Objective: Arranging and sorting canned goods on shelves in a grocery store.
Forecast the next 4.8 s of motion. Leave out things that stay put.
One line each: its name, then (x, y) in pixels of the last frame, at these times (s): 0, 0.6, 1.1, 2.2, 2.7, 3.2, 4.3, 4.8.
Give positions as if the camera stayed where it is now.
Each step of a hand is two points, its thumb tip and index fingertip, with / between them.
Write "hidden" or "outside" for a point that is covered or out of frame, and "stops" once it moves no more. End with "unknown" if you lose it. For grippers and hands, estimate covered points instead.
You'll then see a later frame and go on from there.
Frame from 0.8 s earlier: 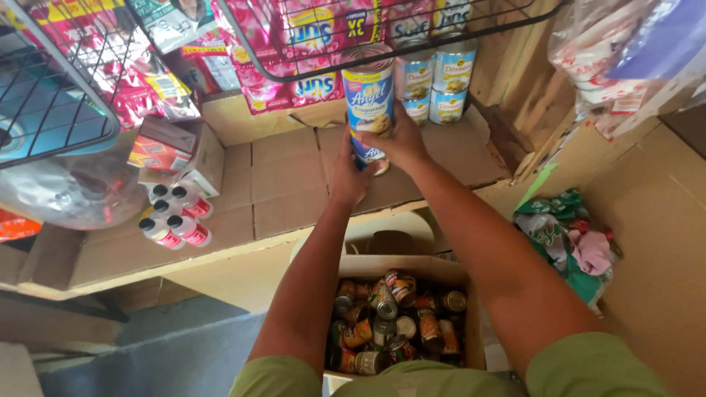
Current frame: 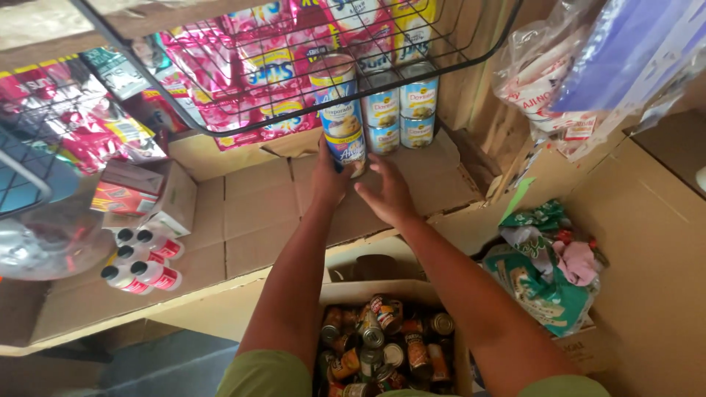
Angel evaporated milk can: (336, 97) (339, 92) (345, 102) hidden hidden hidden (343, 113) (343, 113)
red Young's Town sardine can: hidden hidden hidden (387, 294) (387, 294) hidden (347, 201) (350, 190)
red Young's Town sardine can: hidden hidden hidden (398, 373) (398, 373) (390, 373) (398, 197) (401, 181)
left hand: (360, 165)/(324, 130) (361, 156)/(324, 127) (361, 160)/(325, 136) (381, 348)/(364, 307) (385, 335)/(363, 309) (398, 323)/(378, 294) (363, 216)/(331, 169) (356, 201)/(334, 160)
right hand: (357, 186)/(372, 154) (360, 189)/(371, 159) (368, 181)/(377, 154) (416, 365)/(412, 341) (418, 364)/(415, 336) (389, 390)/(394, 348) (393, 205)/(405, 167) (395, 203)/(410, 160)

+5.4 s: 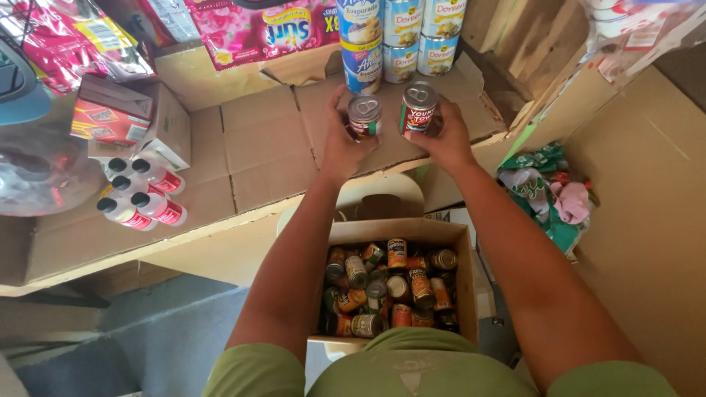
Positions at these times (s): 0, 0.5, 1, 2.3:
red Young's Town sardine can: (364, 118) (377, 121) (377, 126) (337, 77)
red Young's Town sardine can: (418, 110) (430, 88) (380, 78) (330, 38)
left hand: (383, 139)/(346, 87) (379, 146)/(372, 104) (384, 143)/(371, 107) (342, 90)/(315, 60)
right hand: (407, 135)/(429, 92) (419, 107)/(427, 85) (369, 110)/(390, 66) (370, 131)/(370, 120)

